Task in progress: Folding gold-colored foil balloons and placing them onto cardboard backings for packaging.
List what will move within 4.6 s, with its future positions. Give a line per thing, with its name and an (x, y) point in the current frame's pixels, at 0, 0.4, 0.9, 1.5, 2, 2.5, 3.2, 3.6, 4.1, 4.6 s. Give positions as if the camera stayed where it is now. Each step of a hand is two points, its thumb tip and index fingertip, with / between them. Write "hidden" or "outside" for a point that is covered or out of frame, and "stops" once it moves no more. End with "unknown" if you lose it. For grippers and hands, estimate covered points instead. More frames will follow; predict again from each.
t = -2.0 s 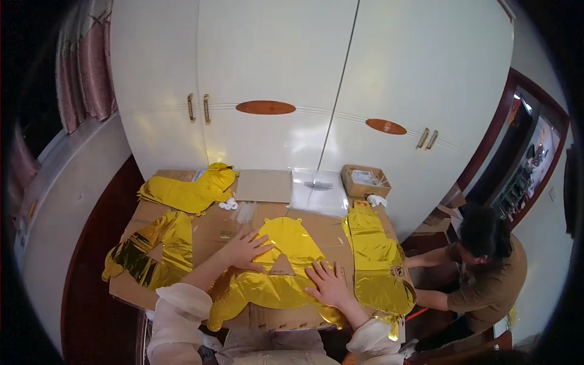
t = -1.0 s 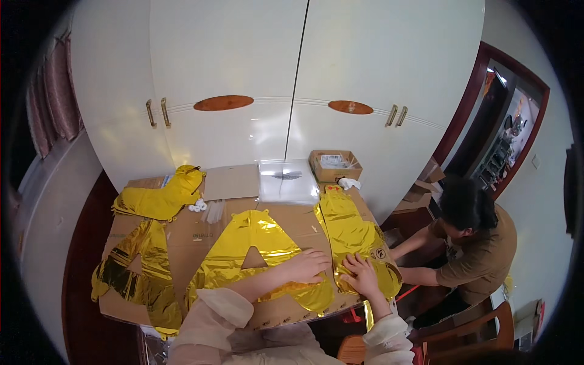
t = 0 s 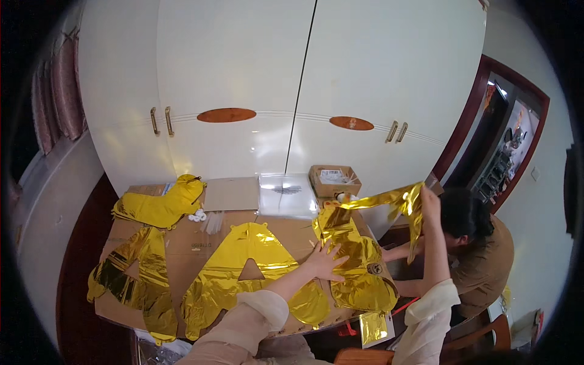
gold foil L-shaped balloon: (383, 203) (415, 165) (339, 242) (269, 273) (263, 283) stops
left hand: (343, 280)/(347, 256) (343, 275)/(344, 252) (331, 232)/(329, 218) (217, 243)/(216, 239) (254, 288)/(254, 264) unknown
right hand: (421, 187)/(414, 191) (449, 148)/(438, 154) (382, 263)/(380, 257) (251, 307)/(253, 300) (285, 301)/(288, 283) (289, 291)/(295, 270) (292, 313)/(293, 291) (292, 312)/(295, 289) (281, 304)/(278, 280) (199, 234)/(193, 223)

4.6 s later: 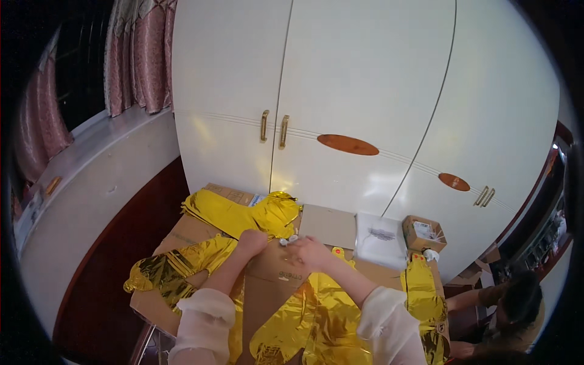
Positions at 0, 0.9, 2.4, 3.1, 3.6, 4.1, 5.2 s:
gold foil L-shaped balloon: (246, 216) (240, 216) (240, 217) (242, 216) (240, 215) (240, 214) (236, 210)
left hand: (265, 240)/(259, 241) (250, 236)/(249, 232) (250, 226)/(246, 229) (245, 221)/(244, 226) (248, 225)/(246, 227) (254, 229)/(249, 224) (193, 170)/(195, 164)
right hand: (291, 261)/(285, 248) (258, 237)/(261, 231) (265, 223)/(267, 222) (268, 231)/(269, 228) (261, 222)/(265, 224) (258, 222)/(264, 224) (252, 247)/(256, 222)

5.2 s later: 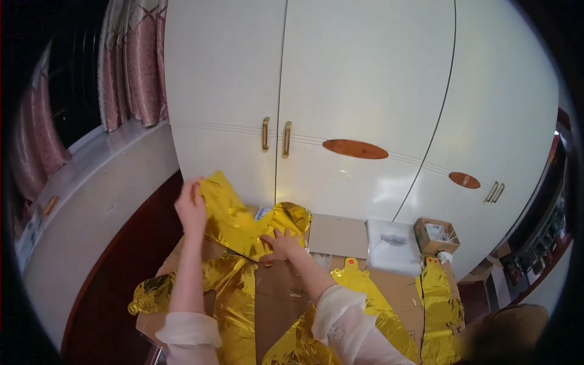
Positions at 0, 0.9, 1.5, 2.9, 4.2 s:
gold foil L-shaped balloon: (242, 226) (329, 270) (430, 331) (363, 340) (356, 335)
left hand: (194, 187)/(195, 180) (346, 219)/(336, 212) (376, 323)/(385, 319) (330, 360)/(339, 337) (346, 344)/(356, 319)
right hand: (261, 262)/(264, 235) (370, 292)/(386, 261) (447, 338)/(453, 332) outside (378, 320)/(387, 306)

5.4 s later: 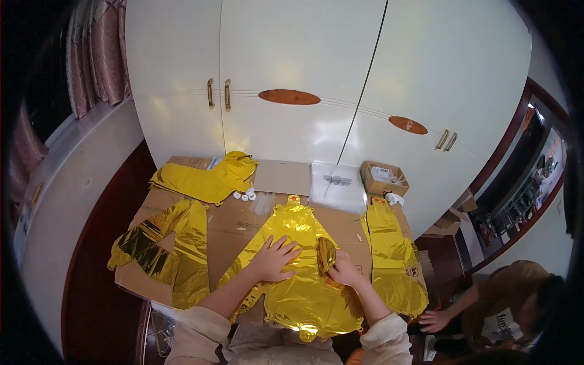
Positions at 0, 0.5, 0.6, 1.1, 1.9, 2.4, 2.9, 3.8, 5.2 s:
left hand: (294, 274)/(298, 250) (294, 274)/(292, 254) (294, 274)/(291, 254) (294, 270)/(292, 247) (306, 281)/(309, 263) (306, 280)/(317, 267) (306, 282)/(318, 268) (307, 295)/(317, 267) (307, 295)/(318, 268)
right hand: (328, 267)/(324, 256) (315, 268)/(314, 252) (314, 268)/(313, 251) (310, 275)/(311, 244) (357, 305)/(368, 299) (346, 323)/(344, 329) (326, 327)/(328, 323) (283, 329)/(277, 320) (335, 331)/(351, 317)

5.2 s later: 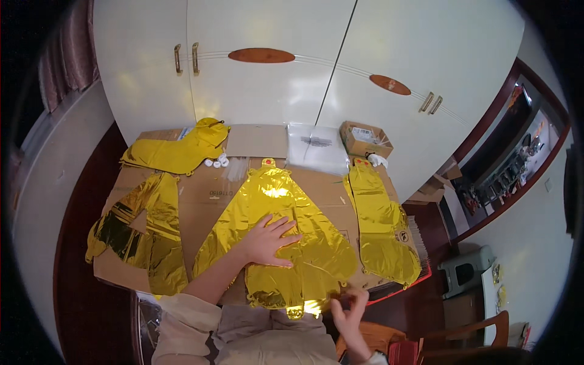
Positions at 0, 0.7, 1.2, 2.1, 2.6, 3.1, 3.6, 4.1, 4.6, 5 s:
right hand: (324, 304)/(340, 288) (288, 313)/(288, 306) (298, 289)/(299, 273) (302, 311)/(296, 281) (304, 303)/(294, 290) (298, 279)/(296, 266) (298, 279)/(296, 260) (309, 306)/(301, 295) (307, 310)/(303, 303) (295, 276)/(291, 259)

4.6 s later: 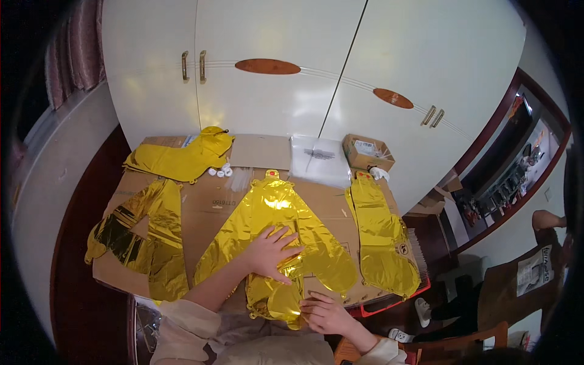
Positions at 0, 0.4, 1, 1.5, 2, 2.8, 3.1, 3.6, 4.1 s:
gold foil letter A balloon: (231, 245) (231, 245) (254, 247) (265, 249) (263, 249) (267, 246) stops
left hand: (290, 283)/(303, 247) (292, 279)/(303, 246) (293, 277)/(303, 245) (292, 275)/(297, 238) (286, 266)/(291, 237) (278, 245)/(283, 221) (276, 244)/(282, 223) (276, 244)/(284, 223) (306, 248)/(308, 229)
right hand: (308, 320)/(303, 314) (297, 287)/(293, 270) (336, 266)/(348, 248) (339, 273)/(351, 257) (293, 291)/(294, 277) (301, 279)/(307, 260) (295, 285)/(302, 260) (294, 285)/(298, 266) (294, 286)/(299, 267)

